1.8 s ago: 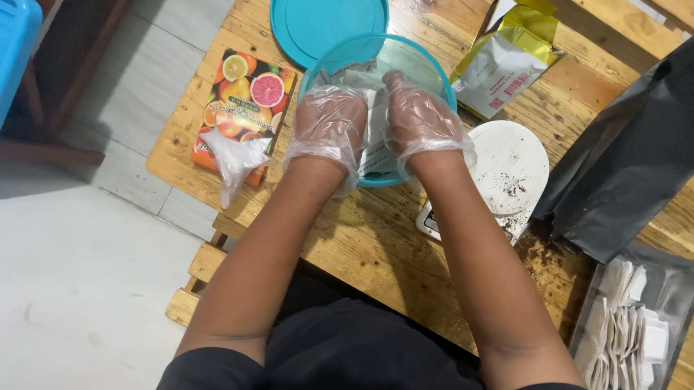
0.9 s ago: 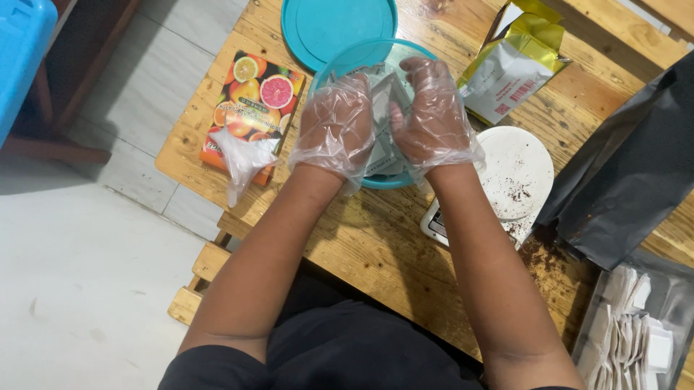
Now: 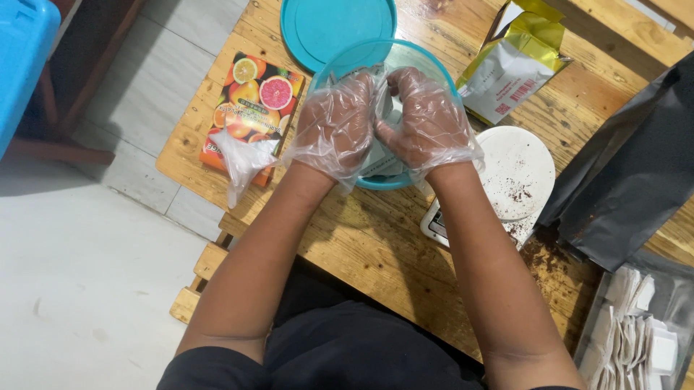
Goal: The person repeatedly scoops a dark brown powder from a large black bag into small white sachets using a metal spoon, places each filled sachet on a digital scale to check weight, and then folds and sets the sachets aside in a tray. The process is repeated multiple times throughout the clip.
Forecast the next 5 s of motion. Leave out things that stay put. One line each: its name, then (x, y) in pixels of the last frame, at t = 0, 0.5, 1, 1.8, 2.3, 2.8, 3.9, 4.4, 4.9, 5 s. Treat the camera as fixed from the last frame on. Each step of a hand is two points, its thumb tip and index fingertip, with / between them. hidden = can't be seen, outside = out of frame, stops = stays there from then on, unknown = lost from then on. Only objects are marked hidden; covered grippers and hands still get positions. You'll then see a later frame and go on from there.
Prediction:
small white filter sachet: (382, 100) (379, 99) (384, 94) (390, 89) (389, 98) (385, 101) (382, 104) (379, 99) (375, 94) (374, 92)
left hand: (367, 101)/(369, 95) (374, 97)/(369, 89) (319, 97)/(364, 74) (374, 111)/(377, 62) (380, 125)/(393, 67) (393, 128)/(380, 73) (380, 105)/(382, 77) (367, 121)/(379, 99) (365, 110)/(371, 98) (362, 107)/(371, 95)
right hand: (375, 115)/(388, 92) (376, 119)/(385, 91) (380, 107)/(396, 92) (390, 95)/(395, 68) (398, 85)/(402, 66) (409, 86)/(396, 70) (381, 125)/(386, 87) (377, 117)/(380, 71) (381, 107)/(393, 87) (373, 118)/(386, 81)

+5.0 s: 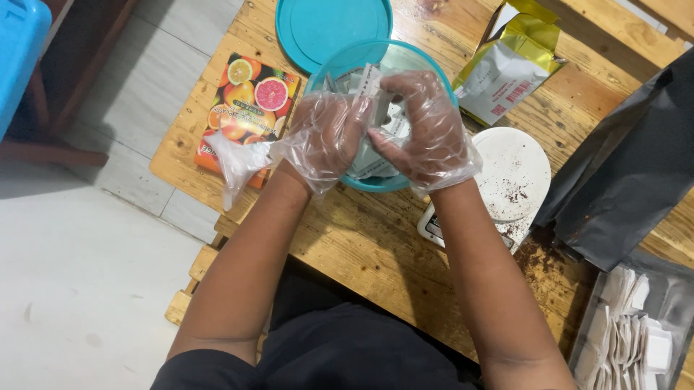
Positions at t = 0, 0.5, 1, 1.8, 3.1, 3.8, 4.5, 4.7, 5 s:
small white filter sachet: (371, 95) (372, 95) (392, 98) (389, 99) (380, 112) stops
left hand: (359, 110)/(368, 98) (369, 112)/(379, 86) (384, 115)/(385, 71) (380, 117)/(383, 75) (376, 120)/(377, 84) (362, 117)/(359, 101) (361, 115)/(365, 84) (361, 109)/(366, 84) (362, 115)/(360, 81)
right hand: (369, 121)/(383, 84) (379, 112)/(380, 86) (387, 107)/(394, 74) (386, 107)/(393, 78) (395, 112)/(393, 93) (407, 106)/(399, 89) (407, 104)/(399, 88) (405, 108)/(398, 86) (403, 102)/(397, 84)

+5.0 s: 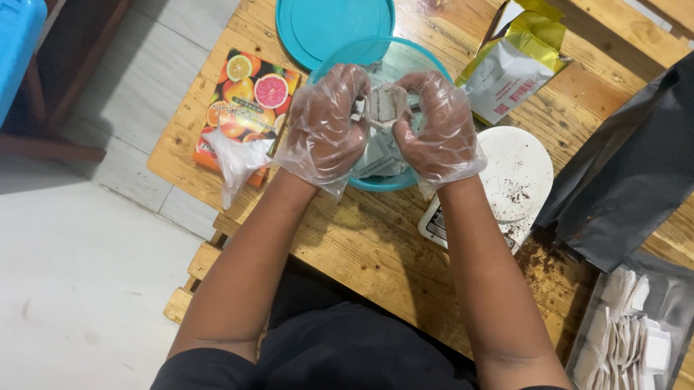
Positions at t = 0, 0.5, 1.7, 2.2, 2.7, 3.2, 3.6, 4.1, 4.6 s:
small white filter sachet: (384, 105) (382, 107) (387, 106) (387, 105) (382, 106) (385, 103) (387, 101) (392, 104) (450, 120)
left hand: (363, 113)/(362, 79) (365, 110)/(364, 94) (371, 118)/(369, 79) (371, 118)/(363, 90) (374, 116)/(364, 76) (371, 102)/(374, 82) (371, 111)/(370, 89) (383, 119)/(380, 97) (426, 125)/(428, 103)
right hand: (405, 101)/(400, 83) (404, 110)/(399, 88) (408, 111)/(402, 86) (412, 111)/(401, 86) (407, 109)/(399, 86) (406, 109)/(399, 87) (401, 106)/(397, 83) (404, 104)/(402, 78) (465, 125)/(465, 98)

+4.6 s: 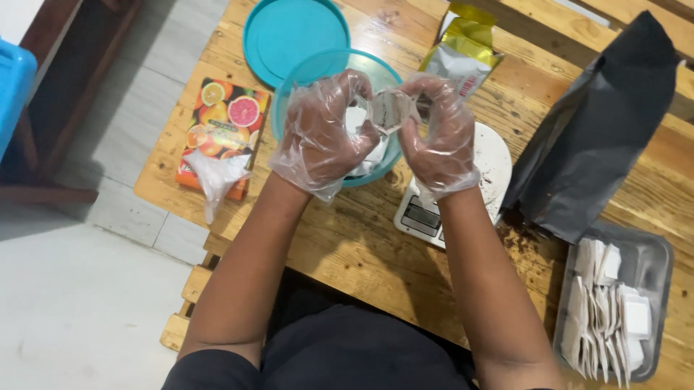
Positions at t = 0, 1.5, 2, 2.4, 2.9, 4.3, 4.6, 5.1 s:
small white filter sachet: (391, 110) (514, 254) (500, 256) (490, 255) (496, 261) (507, 259) (500, 252) (507, 248)
metal spoon: hidden (524, 232) (524, 232) (525, 228) (528, 230) (536, 248) (523, 231) (540, 229)
left hand: (373, 117)/(370, 97) (497, 250)/(510, 237) (472, 253)/(486, 237) (462, 258)/(472, 242) (470, 261)/(485, 250) (486, 258)/(499, 242) (483, 254)/(495, 240) (481, 247)/(493, 233)
right hand: (407, 114)/(400, 89) (512, 252)/(527, 239) (521, 251)/(524, 252) (501, 234)/(506, 244) (506, 235)/(510, 237) (514, 258)/(511, 255) (508, 244)/(505, 240) (527, 230)/(523, 225)

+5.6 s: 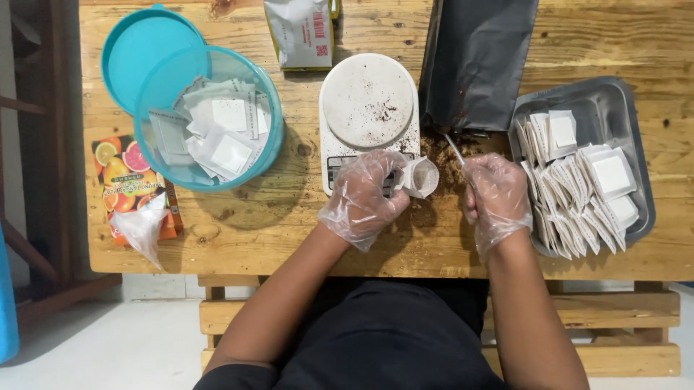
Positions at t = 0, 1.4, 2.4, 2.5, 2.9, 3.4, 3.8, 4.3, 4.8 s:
small white filter sachet: (420, 177) (417, 148) (398, 150) (399, 152) (407, 153) (408, 147) (411, 145) (409, 150) (407, 156)
metal spoon: (455, 152) (429, 165) (490, 157) (493, 154) hidden hidden hidden (462, 138) (465, 164)
left hand: (397, 191)/(403, 169) (396, 159)/(397, 138) (377, 163)/(379, 144) (377, 164)/(380, 144) (384, 167)/(387, 145) (387, 159)/(389, 139) (391, 158)/(391, 139) (388, 161)/(391, 140) (383, 168)/(388, 148)
right hand: (470, 169)/(465, 164) (446, 161)/(447, 164) (527, 155)/(528, 158) (513, 161)/(508, 160) (472, 151)/(466, 139) (451, 137)/(440, 133) (457, 132)/(445, 132) (479, 159)/(470, 161) (492, 189)/(482, 194)

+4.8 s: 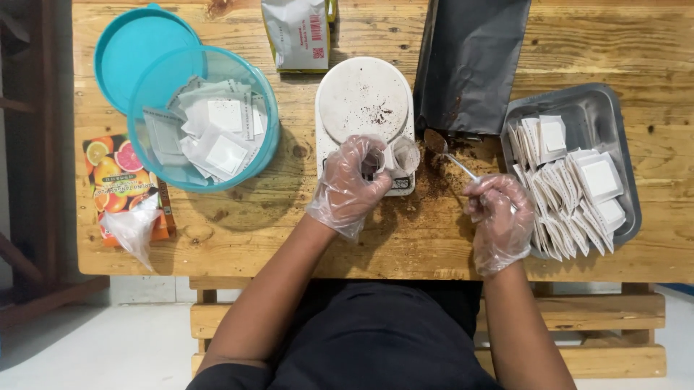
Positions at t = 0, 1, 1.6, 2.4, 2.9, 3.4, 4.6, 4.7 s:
metal spoon: (460, 165) (419, 172) (495, 166) (464, 146) hidden hidden (459, 163) (464, 166)
left hand: (380, 168)/(385, 148) (387, 170)/(390, 147) (381, 160)/(380, 143) (381, 161)/(386, 139) (387, 158)/(390, 138) (389, 154)/(392, 135) (392, 162)/(394, 141) (390, 163)/(394, 143)
right hand: (487, 189)/(477, 194) (428, 183)/(412, 176) (535, 178)/(530, 178) (458, 159)/(460, 159) (461, 138)/(466, 139) (455, 144)/(459, 150) (489, 183)/(477, 178) (496, 188)/(481, 183)

